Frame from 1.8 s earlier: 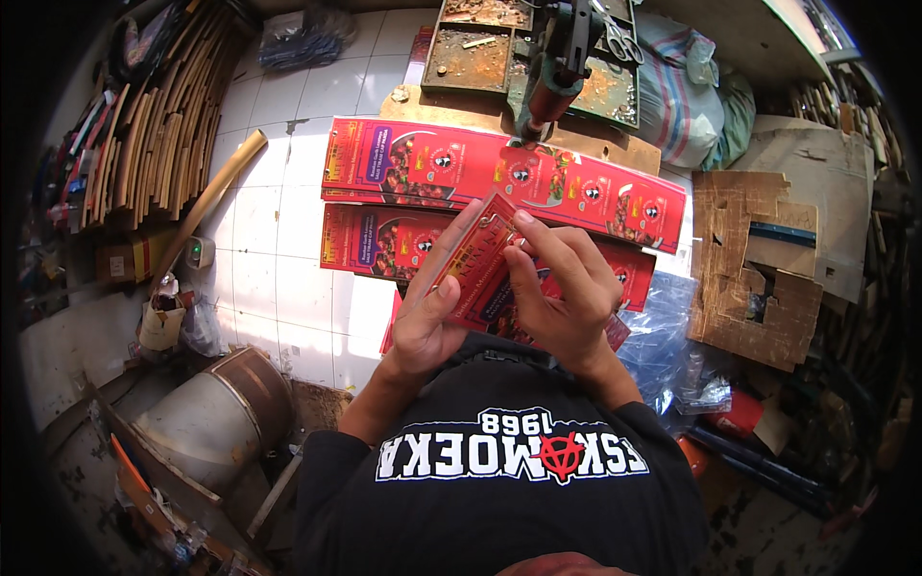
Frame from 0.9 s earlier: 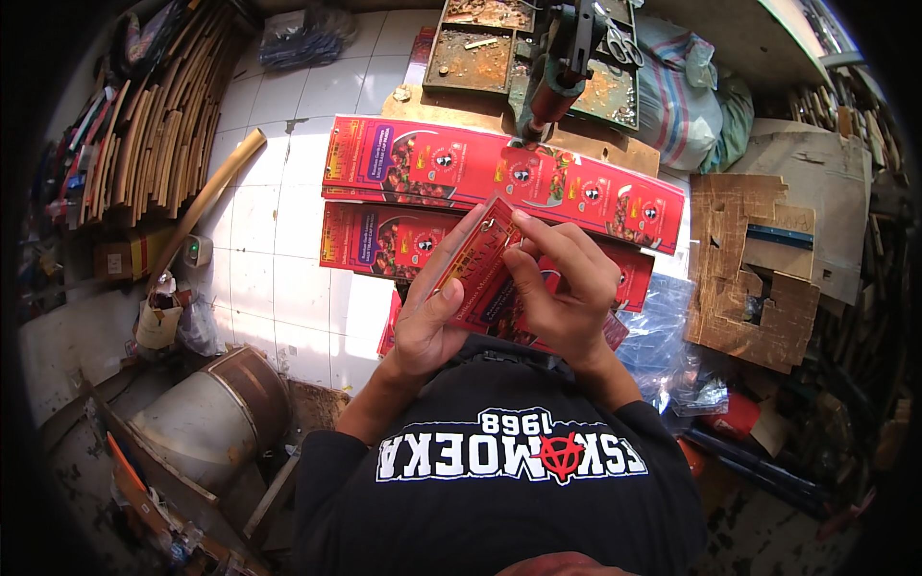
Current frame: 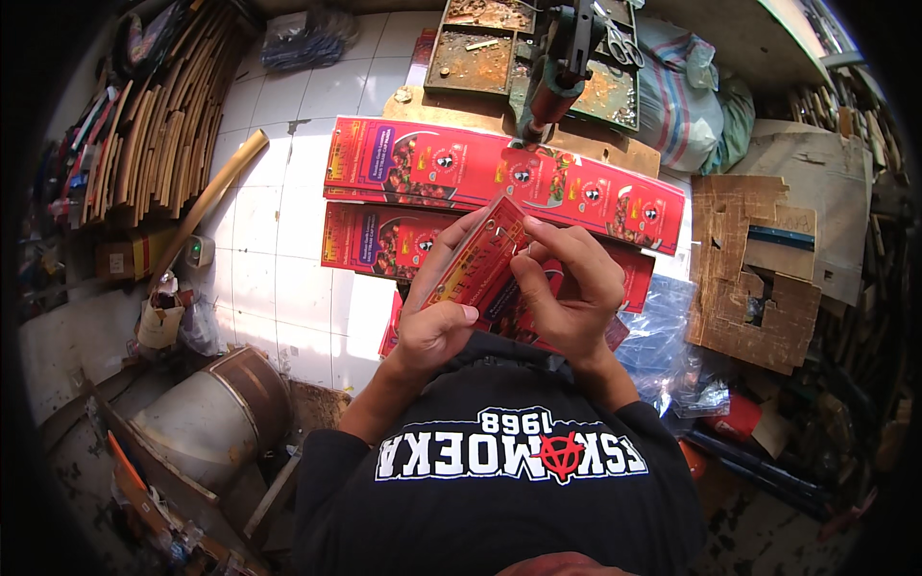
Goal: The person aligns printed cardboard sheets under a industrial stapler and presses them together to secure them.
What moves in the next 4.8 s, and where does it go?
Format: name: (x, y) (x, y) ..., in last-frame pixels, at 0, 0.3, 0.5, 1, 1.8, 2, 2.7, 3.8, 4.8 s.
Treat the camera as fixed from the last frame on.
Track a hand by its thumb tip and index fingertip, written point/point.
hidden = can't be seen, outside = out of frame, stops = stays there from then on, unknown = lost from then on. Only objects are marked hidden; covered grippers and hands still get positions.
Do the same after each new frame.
red printed cardboard strip: (513, 302) (528, 270) (531, 270) (538, 272) (541, 278) (542, 279) (548, 280) (549, 279) (522, 292)
small metal pin tool: (521, 249) (492, 268) (488, 268) (477, 283) hidden hidden hidden hidden (526, 258)
left hand: (472, 291)/(479, 207) (449, 268)/(466, 209) (408, 281)/(469, 202) (388, 284)/(471, 199) unknown
right hand: (516, 261)/(525, 220) (489, 289)/(496, 251) (486, 287)/(494, 251) (475, 289)/(476, 265) (478, 294)/(479, 274) (478, 296)/(481, 274) (475, 295)/(477, 282) (475, 295)/(481, 284) (513, 264)/(539, 237)

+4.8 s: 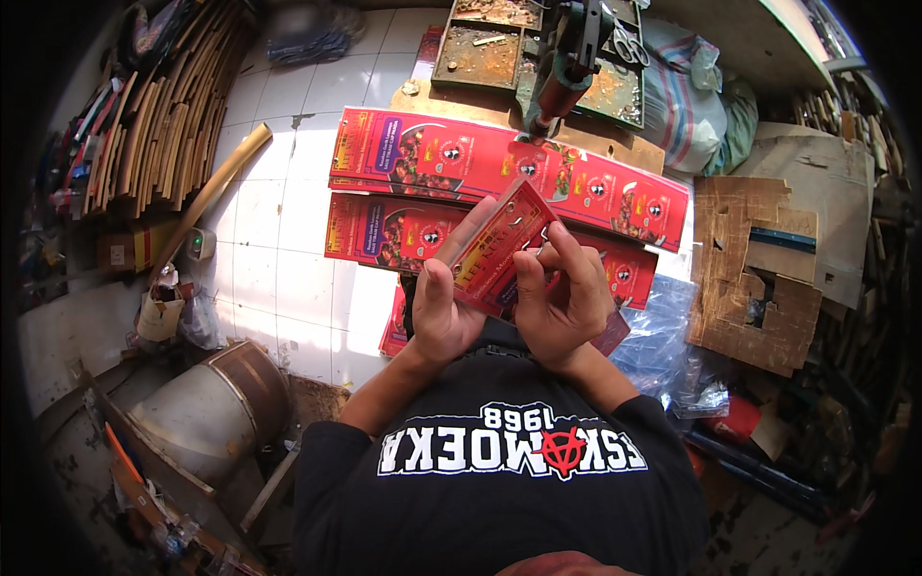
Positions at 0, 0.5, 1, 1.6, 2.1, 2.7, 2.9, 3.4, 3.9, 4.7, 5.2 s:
red printed cardboard strip: (530, 281) (531, 285) (527, 282) (516, 281) (546, 263) (551, 276) stops
left hand: (417, 263)/(489, 201) (425, 260)/(491, 201) (418, 263)/(486, 211) (413, 258)/(482, 213) (401, 241)/(477, 198) (388, 275)/(479, 213) (390, 283)/(476, 216) (414, 264)/(485, 216) stops
right hand: (520, 252)/(548, 225) (529, 237)/(554, 208) (526, 237)/(547, 211) (514, 240)/(533, 214) (475, 279)/(483, 259) (471, 293)/(469, 277) (469, 299)/(465, 281) (478, 296)/(485, 287) (473, 299)/(475, 288) stops

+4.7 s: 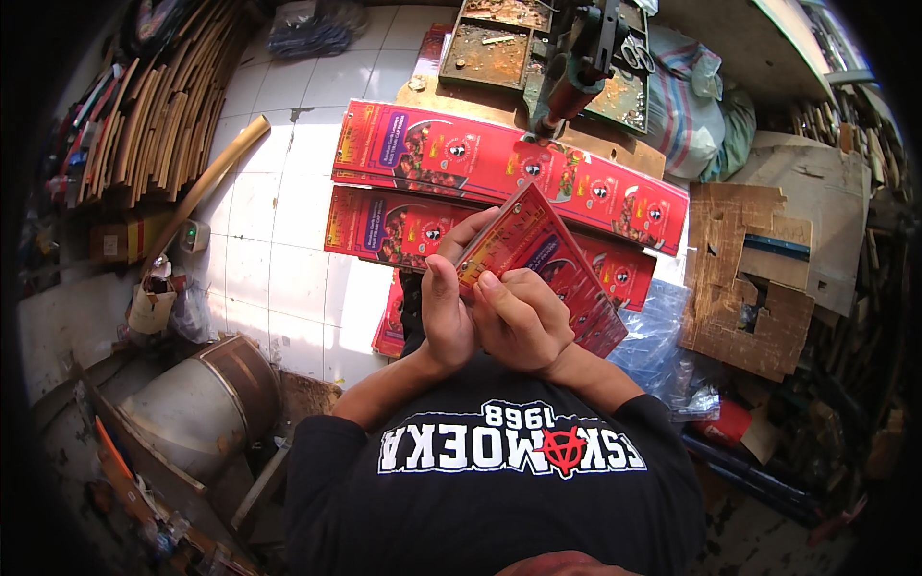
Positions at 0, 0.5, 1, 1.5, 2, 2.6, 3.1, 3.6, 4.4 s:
red printed cardboard strip: (562, 278) (563, 278) (562, 273) (529, 269) (543, 256) (537, 263) (538, 258) (531, 273) (518, 283)
small metal pin tool: hidden hidden hidden (545, 248) (558, 234) (555, 240) (559, 242) (555, 255) (543, 269)
left hand: (422, 256)/(485, 212) (422, 253)/(491, 214) (423, 238)/(494, 205) (378, 207)/(440, 182) (316, 189)/(302, 166) (406, 181)/(414, 183) (442, 227)/(446, 188) (430, 239)/(451, 225) (413, 260)/(417, 259)
right hand: (478, 291)/(485, 277) (482, 290)/(488, 278) (489, 276)/(500, 262) (545, 261)/(546, 234) (564, 245)/(567, 222) (561, 255)/(562, 230) (567, 255)/(567, 230) (563, 268)/(562, 243) (552, 282)/(546, 259)

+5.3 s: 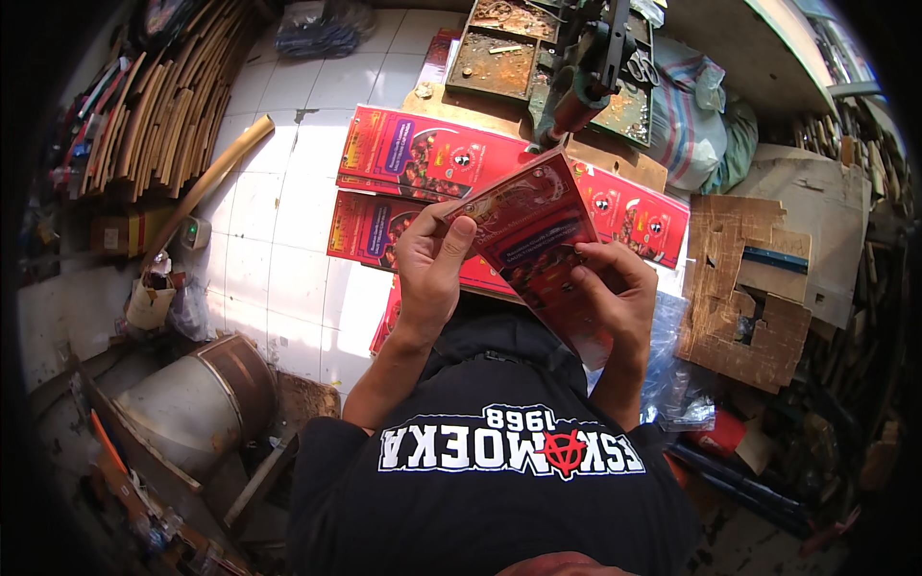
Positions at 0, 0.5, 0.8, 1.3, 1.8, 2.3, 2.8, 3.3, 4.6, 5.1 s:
red printed cardboard strip: (540, 262) (505, 304) (505, 307) (508, 306) (492, 260) (509, 182) (517, 180) stops
small metal pin tool: (571, 258) (626, 267) (533, 231) (531, 226) (655, 250) (712, 266) (555, 212) hidden (523, 234) (541, 232)
left hand: (462, 225)/(472, 204) (432, 202)/(453, 209) (451, 202)/(480, 217) (451, 201)/(479, 213) (315, 213)/(333, 194) (331, 186)/(333, 175) (460, 190)/(447, 189) outside (803, 472)/(713, 573) (803, 416)/(687, 541)
right hand: (575, 274)/(579, 248) (619, 292)/(630, 254) (534, 254)/(546, 222) (536, 244)/(545, 217) (741, 269)/(753, 260) (714, 279)/(720, 271) (563, 223)/(563, 211) (461, 289)/(448, 269) (534, 247)/(533, 235) (551, 244)/(549, 232)

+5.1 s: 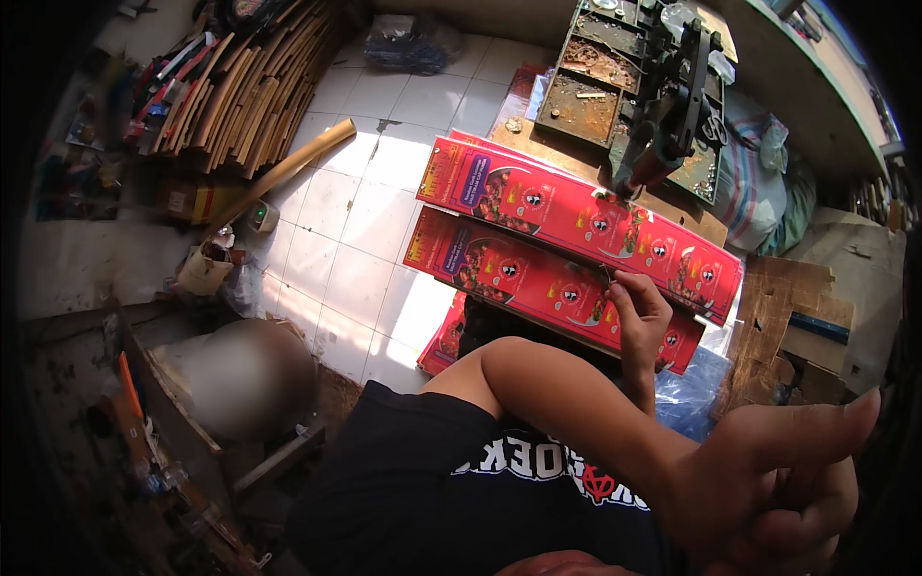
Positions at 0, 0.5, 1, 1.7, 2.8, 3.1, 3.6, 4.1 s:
red printed cardboard strip: (559, 291) (559, 291) (559, 291) (562, 297) (564, 293) (561, 298) (569, 303) (579, 328)
left hand: (807, 436)/(702, 549) (490, 219)/(463, 172) (459, 210)/(448, 166) (411, 238)/(407, 227) (412, 238)/(405, 232) (403, 242)/(402, 240) (416, 248)/(417, 213) (488, 260)/(497, 219)
right hand: (615, 288)/(615, 277) (750, 309)/(754, 305) (738, 304)/(741, 300) (702, 353)/(705, 350) (704, 350)/(707, 346) (704, 351)/(707, 349) (707, 360)/(711, 357) (702, 320)/(736, 305)

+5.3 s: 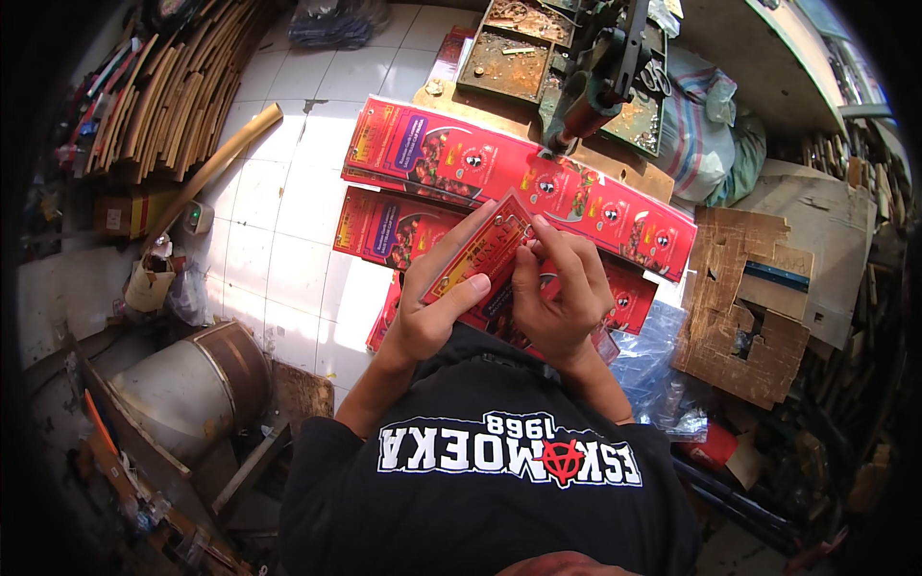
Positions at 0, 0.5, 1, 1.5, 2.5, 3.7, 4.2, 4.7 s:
red printed cardboard strip: (501, 300) (499, 301) (498, 301) (497, 304) (501, 283) (530, 262) stops
small metal pin tool: (530, 242) (524, 248) (523, 250) (516, 253) (501, 265) (491, 267) hidden hidden
right hand: (528, 247)/(541, 217) (525, 250)/(537, 226) (525, 253)/(535, 231) (520, 255)/(527, 234) (504, 270)/(514, 246) (489, 273)/(500, 249) (489, 278)/(490, 257) (487, 278)/(482, 257)

